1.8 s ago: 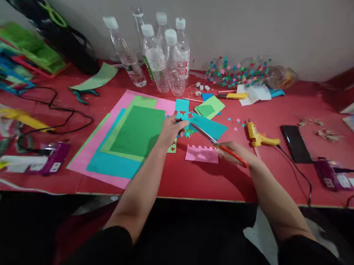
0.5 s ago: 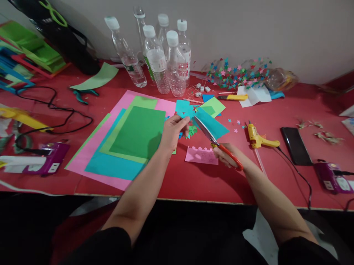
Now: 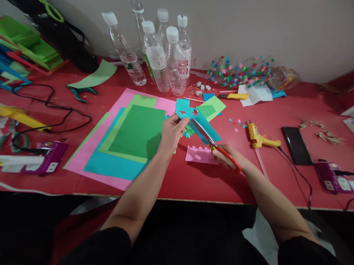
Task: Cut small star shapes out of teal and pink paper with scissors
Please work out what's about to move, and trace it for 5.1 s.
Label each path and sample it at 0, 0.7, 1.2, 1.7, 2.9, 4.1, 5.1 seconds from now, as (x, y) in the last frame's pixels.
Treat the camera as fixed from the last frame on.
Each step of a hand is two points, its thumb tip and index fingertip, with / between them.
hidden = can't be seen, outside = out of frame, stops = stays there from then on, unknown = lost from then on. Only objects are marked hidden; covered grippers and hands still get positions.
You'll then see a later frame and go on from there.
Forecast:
teal paper sheet: (205, 127) (205, 128) (205, 128) (207, 128) (209, 128) (215, 127) (215, 112)
left hand: (189, 118)/(186, 125) (189, 119)/(186, 125) (190, 119)/(187, 126) (189, 119)/(185, 126) (191, 121)/(186, 121) (195, 122)/(190, 124) (197, 121)/(191, 122)

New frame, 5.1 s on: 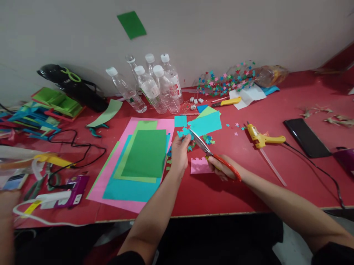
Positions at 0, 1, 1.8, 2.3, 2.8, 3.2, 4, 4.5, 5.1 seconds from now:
red-handled scissors: (211, 155) (212, 153) (211, 154) (215, 148) (219, 142) (228, 135) (229, 136) (220, 147) (215, 154)
teal paper sheet: (205, 124) (210, 128) (209, 129) (209, 162) (215, 172) stops
small teal paper scrap: hidden hidden hidden (196, 142) (207, 154) (211, 145) (212, 145) (189, 131) (191, 131)
left hand: (191, 135)/(188, 136) (191, 137)/(186, 135) (193, 136)/(189, 136) (198, 148)/(196, 147) (209, 160)/(209, 160) (214, 153)/(214, 155) (214, 152)/(212, 152) (189, 136)/(185, 138) (189, 135)/(188, 139)

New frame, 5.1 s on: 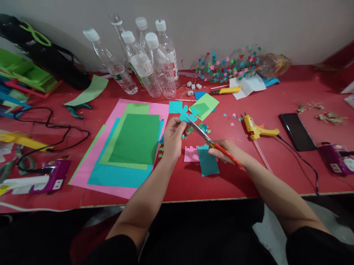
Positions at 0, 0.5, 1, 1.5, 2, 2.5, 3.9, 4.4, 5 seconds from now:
right hand: (207, 152)/(217, 156) (206, 151)/(213, 157) stops

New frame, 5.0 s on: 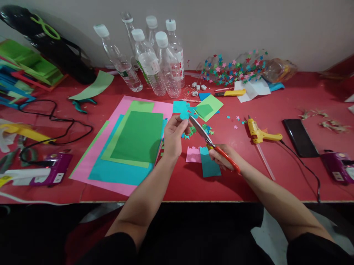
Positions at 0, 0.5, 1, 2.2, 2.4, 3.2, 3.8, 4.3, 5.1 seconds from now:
small teal paper scrap: (187, 114) (185, 115) (182, 113) (191, 119) (191, 119) (193, 118) (193, 118) (191, 119) (191, 115)
left hand: (186, 120)/(185, 123) (177, 118)/(177, 121) (178, 118)/(177, 121) (187, 123)/(185, 126) (187, 123)/(185, 125) (187, 122)/(187, 125) (187, 122)/(186, 125) (186, 122)/(185, 124) (190, 122)/(187, 126)

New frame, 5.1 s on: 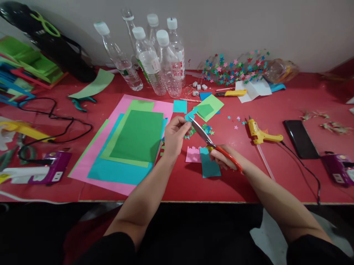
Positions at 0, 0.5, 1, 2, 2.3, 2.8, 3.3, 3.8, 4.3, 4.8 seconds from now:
left hand: (190, 122)/(187, 126) (190, 123)/(188, 128) (191, 123)/(187, 128) (184, 119)/(183, 121) (182, 118)/(181, 120) (185, 118)/(184, 122) (187, 120)/(186, 123) (189, 120)/(187, 123) (187, 122)/(185, 124) (187, 123)/(185, 125)

